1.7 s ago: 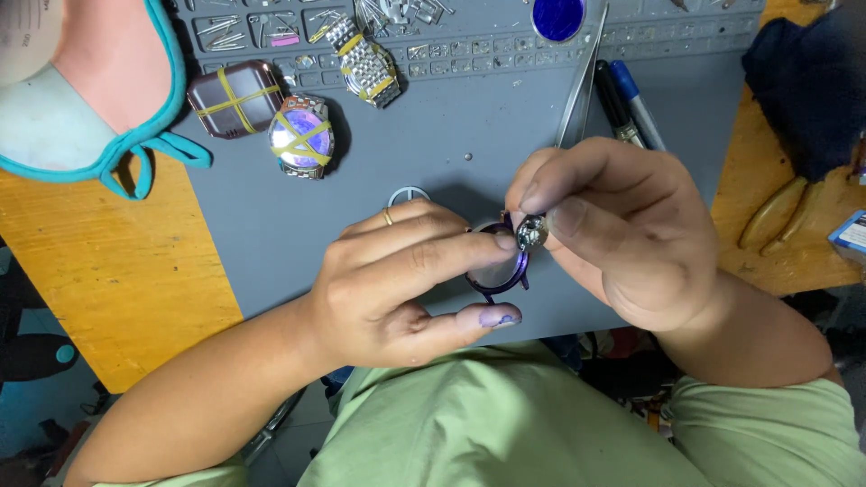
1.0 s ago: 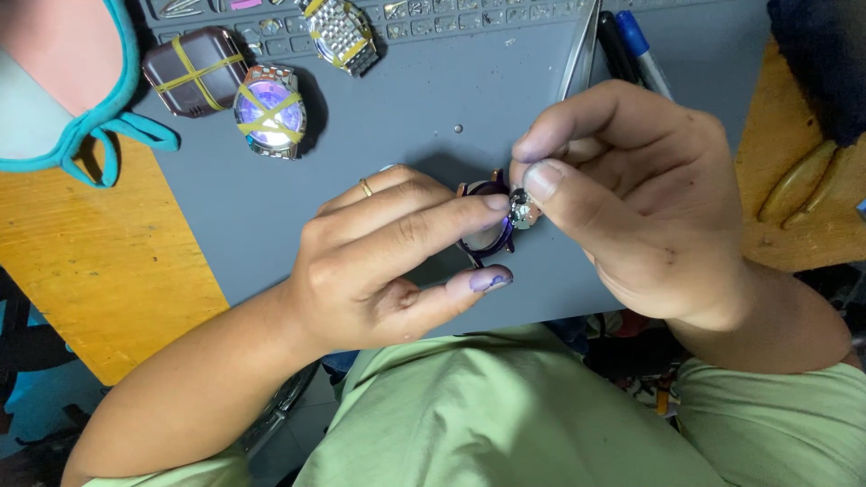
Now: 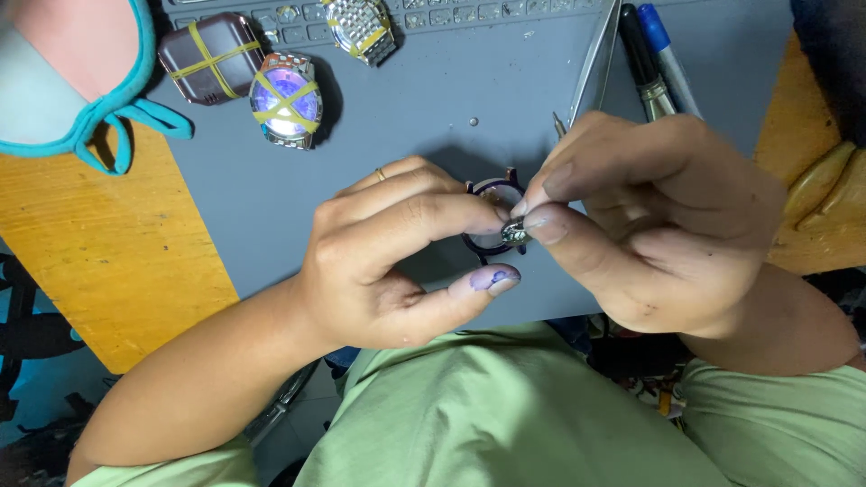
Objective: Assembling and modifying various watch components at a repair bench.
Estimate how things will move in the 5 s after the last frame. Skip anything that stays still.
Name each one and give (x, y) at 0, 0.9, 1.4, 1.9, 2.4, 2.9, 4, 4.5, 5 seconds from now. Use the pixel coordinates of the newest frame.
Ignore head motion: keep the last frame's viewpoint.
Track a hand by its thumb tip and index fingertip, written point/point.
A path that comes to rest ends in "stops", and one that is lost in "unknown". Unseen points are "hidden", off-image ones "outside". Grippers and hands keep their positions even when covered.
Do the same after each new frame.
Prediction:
purple watch case: (494, 216) (486, 202) (478, 203) (486, 223) (485, 217) (480, 216) (472, 207) (491, 206) (495, 206)
small metal watch movement: (514, 231) (505, 205) (501, 216) (524, 185) (511, 179) (494, 180) (482, 174) (489, 176) (495, 177)
left hand: (505, 271)/(496, 221) (472, 241)/(475, 211) (475, 236)/(476, 224) (488, 276)/(476, 238) (484, 279)/(472, 170) (486, 281)/(470, 173) (480, 271)/(468, 169) (481, 257)/(480, 159) (482, 261)/(486, 158)
right hand: (534, 221)/(570, 181) (528, 210)/(538, 183) (494, 226)/(490, 202) (545, 200)/(552, 172) (521, 191)/(543, 165) (497, 183)/(524, 169) (485, 174)/(505, 167) (503, 179)/(522, 170) (501, 186)/(523, 180)

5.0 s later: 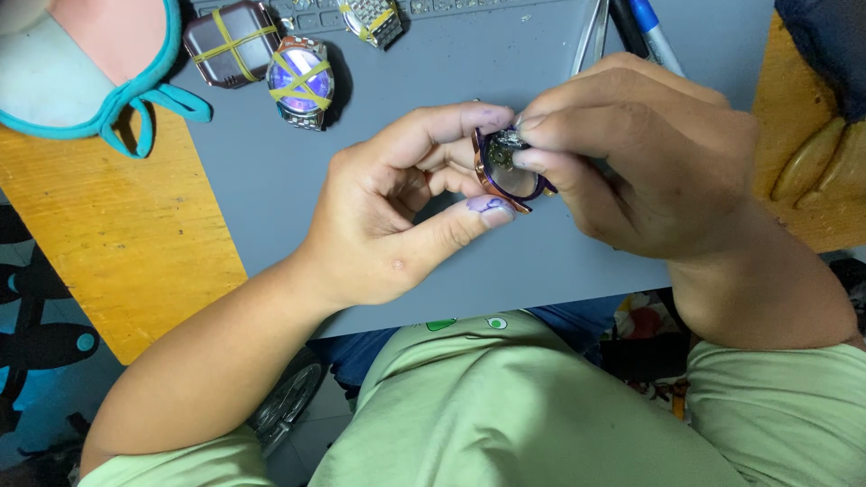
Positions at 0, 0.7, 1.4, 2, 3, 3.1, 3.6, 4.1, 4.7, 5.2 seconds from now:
purple watch case: (510, 166) (511, 168) (513, 176) (511, 180) (489, 152) (492, 155) (487, 158) (495, 170) (464, 143) (464, 155)
small metal watch movement: (510, 139) (513, 142) (510, 153) (507, 163) (487, 140) (490, 144) (485, 151) (495, 166) (463, 133) (464, 139)
left hand: (498, 221)/(502, 122) (501, 219)/(505, 124) (498, 226)/(508, 130) (495, 222)/(509, 132) (463, 190)/(489, 88) (466, 191)/(495, 93) (469, 195)/(499, 98) (465, 195)/(511, 118) (445, 166)/(468, 91) (457, 158)/(485, 97)
right hand: (515, 149)/(536, 139) (523, 146)/(539, 142) (517, 160)/(530, 150) (510, 176)/(524, 160) (528, 163)/(510, 144) (513, 166)/(519, 135) (503, 159)/(500, 146) (521, 172)/(543, 88) (585, 66)/outside (489, 107)/(483, 95)

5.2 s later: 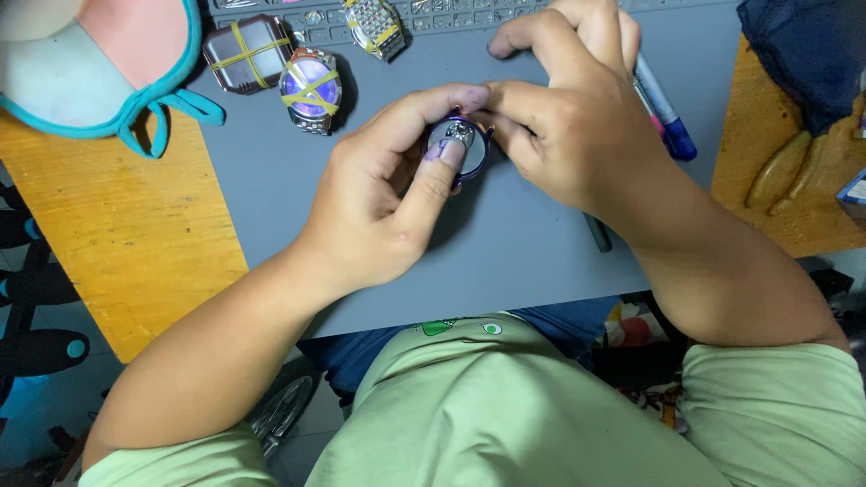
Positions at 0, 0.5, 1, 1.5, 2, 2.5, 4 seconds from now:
purple watch case: (460, 149) (498, 214) (504, 214) (490, 204) stops
small metal watch movement: (460, 133) (475, 160) (486, 183) (496, 202) stops
tiny button battery: hidden hidden hidden (511, 114) (499, 128) (486, 143) (469, 131)
pink-bristled brush with black handle: (655, 122) (655, 122) (655, 122) (655, 122) (655, 122) hidden (636, 56)
left hand: (454, 151)/(479, 95) (482, 224)/(509, 200) (484, 216)/(512, 181) (474, 161)/(459, 151) (495, 173)/(506, 146) (480, 160)/(486, 131) (465, 155)/(473, 129)
right hand: (484, 108)/(478, 98) (475, 118)/(482, 109) (485, 122)/(502, 115) (527, 114)/(526, 115) (524, 153)/(509, 160) (578, 80)/(572, 37) (650, 89)/(664, 12)

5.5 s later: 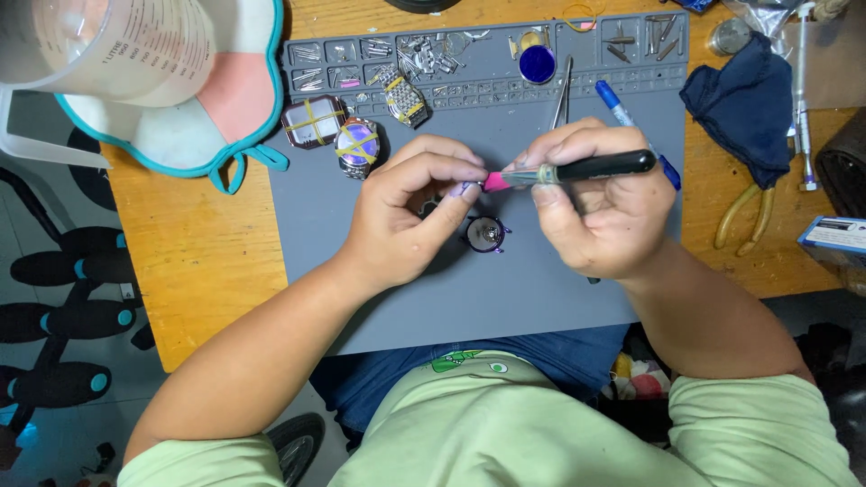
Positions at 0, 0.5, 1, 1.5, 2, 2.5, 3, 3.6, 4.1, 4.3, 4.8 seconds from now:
pink-bristled brush with black handle: (568, 170) (565, 172) (557, 174) (550, 160) (544, 170) (605, 129) (579, 174) stops
blue marker pen: (632, 127) (632, 127) (632, 127) (632, 127) (632, 127) (632, 127) (635, 119) (573, 82) (563, 92) (563, 102) (549, 121)
blue marker cap: (608, 95) (608, 95) (608, 95) (608, 95) (608, 95) (608, 95) (614, 97) (562, 72) (548, 83) (545, 93) (532, 123)
round blue-inked case back: (537, 65) (537, 65) (537, 65) (537, 65) (537, 65) (537, 65) (537, 65) (537, 65) (527, 79) (527, 83) (510, 116)
left hand: (469, 194)/(480, 179) (477, 208)/(481, 170) (467, 197)/(478, 182) (475, 201)/(481, 184) (467, 215)/(485, 193) (469, 190)/(484, 175) (469, 182)/(481, 160) (475, 194)/(476, 174) (471, 198)/(471, 185) stops
right hand: (542, 190)/(568, 157) (536, 197)/(557, 156) (530, 198)/(553, 159) (531, 191)/(546, 145) (526, 196)/(534, 157) (607, 150)/(605, 64) (636, 126)/(639, 87) (533, 92)/(551, 58) (538, 83)/(546, 77) (536, 99)/(541, 78) (523, 133)/(526, 106)

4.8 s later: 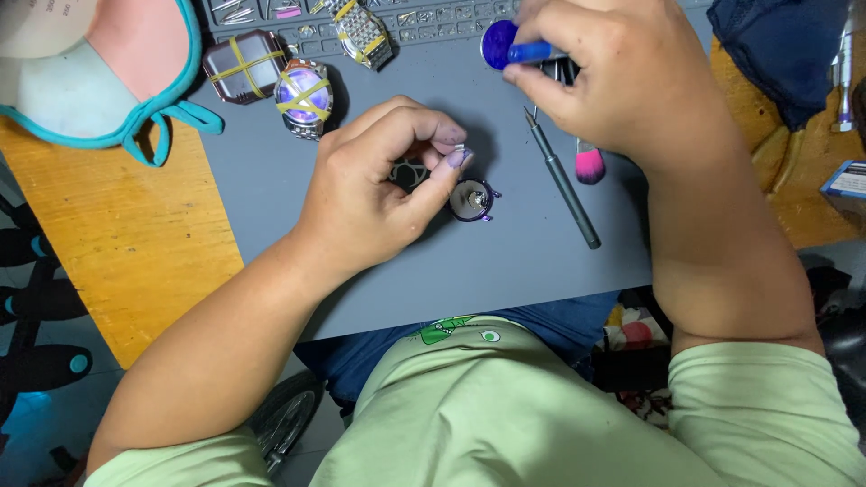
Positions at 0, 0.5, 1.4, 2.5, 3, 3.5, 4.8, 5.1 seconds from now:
tiny button battery: (460, 146) (461, 150) (481, 148) (487, 148) (487, 148) (487, 148) (481, 145) (480, 145)
blue marker pen: (555, 51) (557, 93) (621, 62) (607, 127) (595, 144) (590, 144) (579, 152) (577, 151)
blue marker cap: (529, 53) (533, 96) hidden (530, 92) stops
round blue-inked case back: (501, 45) (491, 134) (489, 147) (489, 143) stops
left hand: (455, 159)/(454, 144) (454, 162)/(453, 147) (473, 150)/(485, 131) (474, 164)/(482, 122) (474, 160)/(479, 118) stops
right hand: (517, 66)/(521, 28) (539, 106)/(526, 81) (660, 63)/(617, 104) (621, 153)/(617, 121) (536, 176)/(557, 149) (534, 177)/(552, 144) (517, 180)/(540, 152) (515, 181)/(534, 154)

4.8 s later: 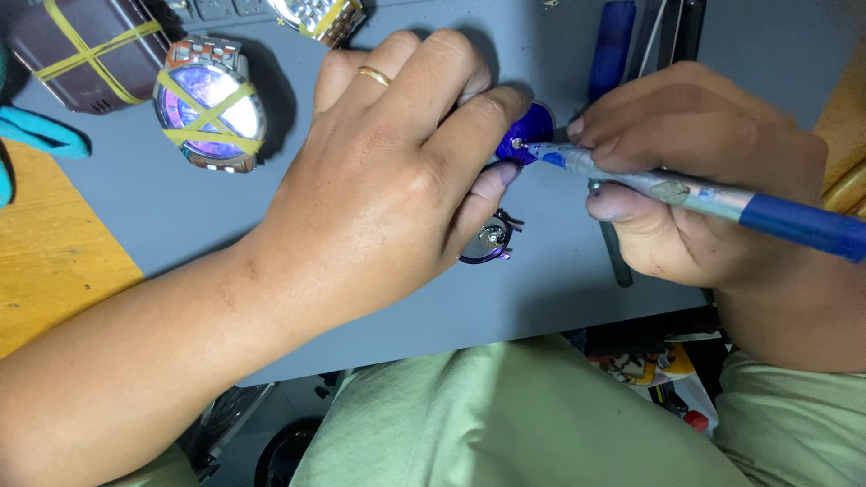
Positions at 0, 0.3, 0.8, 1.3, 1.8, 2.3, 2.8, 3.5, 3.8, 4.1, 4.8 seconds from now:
tiny button battery: (517, 143) (516, 145) (512, 146) (501, 154) (501, 155) (500, 157) hidden hidden hidden hidden (522, 149)
blue marker pen: (701, 198) (698, 198) (699, 207) (691, 206) (685, 212) (674, 212) (670, 212) (679, 209) (682, 212) (688, 203) (702, 205)
round blue-inked case back: (526, 133) (525, 134) (526, 134) (524, 137) (524, 137) (525, 138) (524, 136) (523, 138) (529, 137) (527, 120) (542, 125)
left hand: (499, 165)/(519, 93) (498, 164)/(519, 92) (483, 172)/(525, 98) (486, 172)/(521, 97) (465, 168)/(522, 98) (478, 155)/(519, 102) (479, 149)/(519, 99) (487, 153)/(520, 97) (480, 158)/(522, 114) (490, 138)/(523, 77) (488, 131)/(557, 63)
right hand: (563, 190)/(610, 156) (560, 193)/(599, 158) (560, 204)/(609, 160) (558, 201)/(601, 162) (554, 212)/(593, 169) (548, 204)/(583, 173) (545, 213)/(577, 172) (556, 211)/(589, 170) (555, 202)/(588, 169) (573, 206)/(613, 162) (579, 190)/(617, 162)

